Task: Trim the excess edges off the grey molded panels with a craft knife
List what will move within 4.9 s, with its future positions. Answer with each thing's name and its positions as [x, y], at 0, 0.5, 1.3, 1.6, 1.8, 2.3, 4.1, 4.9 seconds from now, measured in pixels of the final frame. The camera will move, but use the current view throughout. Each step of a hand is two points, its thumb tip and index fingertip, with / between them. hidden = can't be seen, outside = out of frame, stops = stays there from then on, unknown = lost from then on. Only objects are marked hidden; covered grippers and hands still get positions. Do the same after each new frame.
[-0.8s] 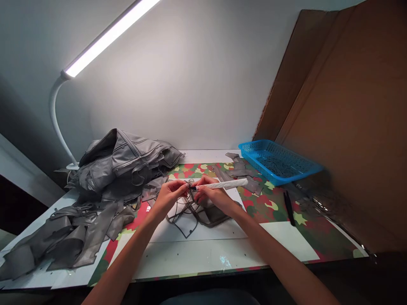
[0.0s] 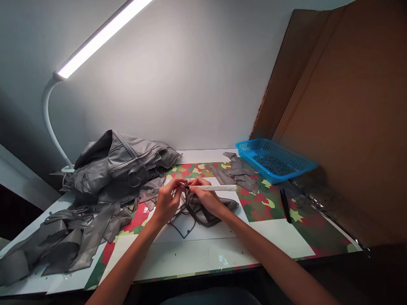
white-handled craft knife: [212, 188] [211, 189] [215, 186] [215, 187] [212, 189] [207, 195] [235, 176] [219, 195]
thin dark grey molded outline frame: [183, 219] [183, 220] [183, 220] [183, 220] [183, 221] [184, 223] [179, 210] [179, 210]
grey molded panel with trailing edge strips: [211, 211] [210, 211] [212, 211] [212, 212] [211, 212] [213, 211] [207, 205] [205, 203]
left hand: [184, 187]/[187, 184] [184, 189]/[189, 185] [187, 185]/[186, 184] [187, 187]/[188, 189] [186, 187]/[187, 189] [187, 188]/[184, 190] [158, 172]/[163, 171] [185, 172]/[183, 171]
right hand: [188, 183]/[186, 184] [188, 183]/[186, 184] [192, 179]/[191, 179] [191, 181]/[189, 181] [189, 184]/[187, 185] [186, 188]/[186, 191] [212, 166]/[208, 166] [199, 191]/[199, 196]

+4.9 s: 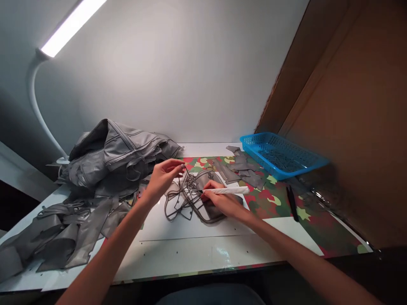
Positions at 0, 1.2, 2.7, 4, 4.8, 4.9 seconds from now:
white-handled craft knife: [224, 191] [228, 178] [221, 198] [228, 204] [250, 222] [248, 225]
thin dark grey molded outline frame: [181, 203] [188, 198] [188, 202] [205, 210] [207, 219] [207, 219]
grey molded panel with trailing edge strips: [209, 200] [219, 166] stops
left hand: [187, 167]/[185, 166] [183, 185]/[188, 184] unknown
right hand: [201, 187]/[201, 192] [207, 170]/[205, 168] [215, 197]/[204, 195] [210, 191]/[217, 192] [238, 218]/[243, 222] [237, 219]/[241, 224]

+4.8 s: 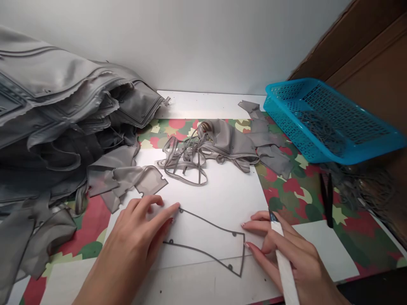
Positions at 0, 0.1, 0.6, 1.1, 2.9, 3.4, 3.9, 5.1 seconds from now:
white-handled craft knife: [284, 261] [279, 264] [271, 267] [265, 254] [387, 82] outside [255, 172] [278, 214]
thin dark grey molded outline frame: [205, 240] [205, 239] [203, 242] [201, 234] [326, 99] [353, 85] hidden hidden
grey molded panel with trailing edge strips: [226, 142] [226, 142] [226, 142] [226, 142] [226, 142] [226, 142] [221, 140] [196, 178]
left hand: [167, 221]/[179, 208] [167, 221]/[179, 207] [166, 218]/[177, 207] [163, 218]/[171, 207] [136, 197]/[154, 184] unknown
right hand: [256, 241]/[271, 261] [253, 241]/[267, 263] [250, 244]/[260, 268] [245, 220]/[256, 237] [336, 61]/[365, 59] outside/[405, 41] [249, 150]/[254, 156] [242, 206]/[256, 205]

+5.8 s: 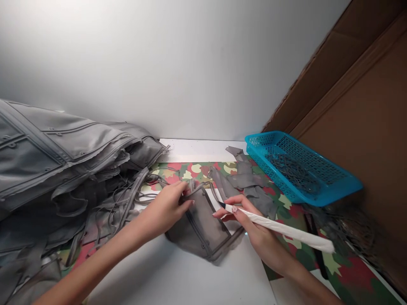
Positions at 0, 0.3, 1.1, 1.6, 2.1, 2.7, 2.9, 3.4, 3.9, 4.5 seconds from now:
white-handled craft knife: [273, 225] [267, 224] [257, 218] [260, 214] [252, 215] [255, 218] stops
grey molded panel with trailing edge strips: [202, 224] [200, 229] [203, 239] [203, 239] [196, 251] stops
left hand: [190, 200]/[185, 201] [196, 203]/[194, 206] [179, 182]/[178, 186] [184, 216]/[171, 228] [208, 226]/[206, 217] [208, 212]/[205, 200] [208, 216]/[205, 200] [212, 223]/[208, 207] [211, 222]/[208, 205] [210, 219]/[206, 204]
right hand: [234, 205]/[227, 207] [231, 210]/[226, 216] [245, 219]/[242, 230] [236, 212]/[236, 218] [239, 213]/[241, 220] [233, 216]/[232, 223] [232, 217]/[231, 224] [231, 219]/[235, 227] stops

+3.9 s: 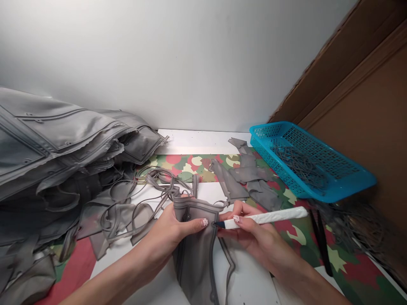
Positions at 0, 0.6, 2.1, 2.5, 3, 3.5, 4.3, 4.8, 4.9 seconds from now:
white-handled craft knife: [259, 219] [261, 219] [279, 263] [265, 221] [247, 234] [266, 216] [259, 221] stops
grey molded panel with trailing edge strips: [197, 248] [197, 247] [209, 254] [204, 247] [202, 237] [206, 217] [197, 212] stops
left hand: [211, 220]/[208, 201] [210, 216]/[207, 199] [218, 226]/[211, 215] [204, 207]/[199, 197] [201, 196]/[198, 182] [195, 195]/[205, 194] [215, 220]/[212, 206] [214, 212]/[213, 206] [215, 211]/[213, 204]
right hand: [233, 216]/[238, 225] [233, 215]/[238, 225] [233, 226]/[231, 230] [235, 212]/[235, 224] [222, 242]/[225, 250] [244, 208]/[248, 216] [237, 216]/[236, 226] [233, 217]/[233, 226] [233, 216]/[235, 227]

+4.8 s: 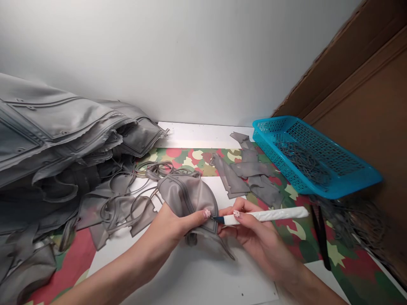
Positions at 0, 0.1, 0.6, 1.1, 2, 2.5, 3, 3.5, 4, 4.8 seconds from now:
white-handled craft knife: [259, 216] [259, 216] [264, 218] [278, 226] [276, 264] [272, 264] [281, 248] [266, 220] [265, 220] [274, 225]
grey molded panel with trailing edge strips: [194, 205] [194, 205] [193, 205] [192, 203] [197, 211] [198, 213] [198, 208] [196, 208] [193, 209] [192, 208]
left hand: [214, 206]/[213, 200] [215, 204]/[213, 198] [214, 205]/[212, 197] [214, 208]/[209, 196] [214, 217]/[213, 204] [211, 223]/[204, 204] [208, 218]/[205, 203] [210, 215]/[209, 206] [214, 219]/[210, 206] [213, 220]/[210, 208]
right hand: [234, 211]/[234, 220] [234, 210]/[236, 221] [233, 210]/[234, 220] [233, 214]/[231, 225] [232, 226]/[227, 231] [229, 225]/[226, 231] [228, 222]/[225, 229] [233, 213]/[234, 226] [232, 217]/[235, 229] [230, 218]/[235, 232]

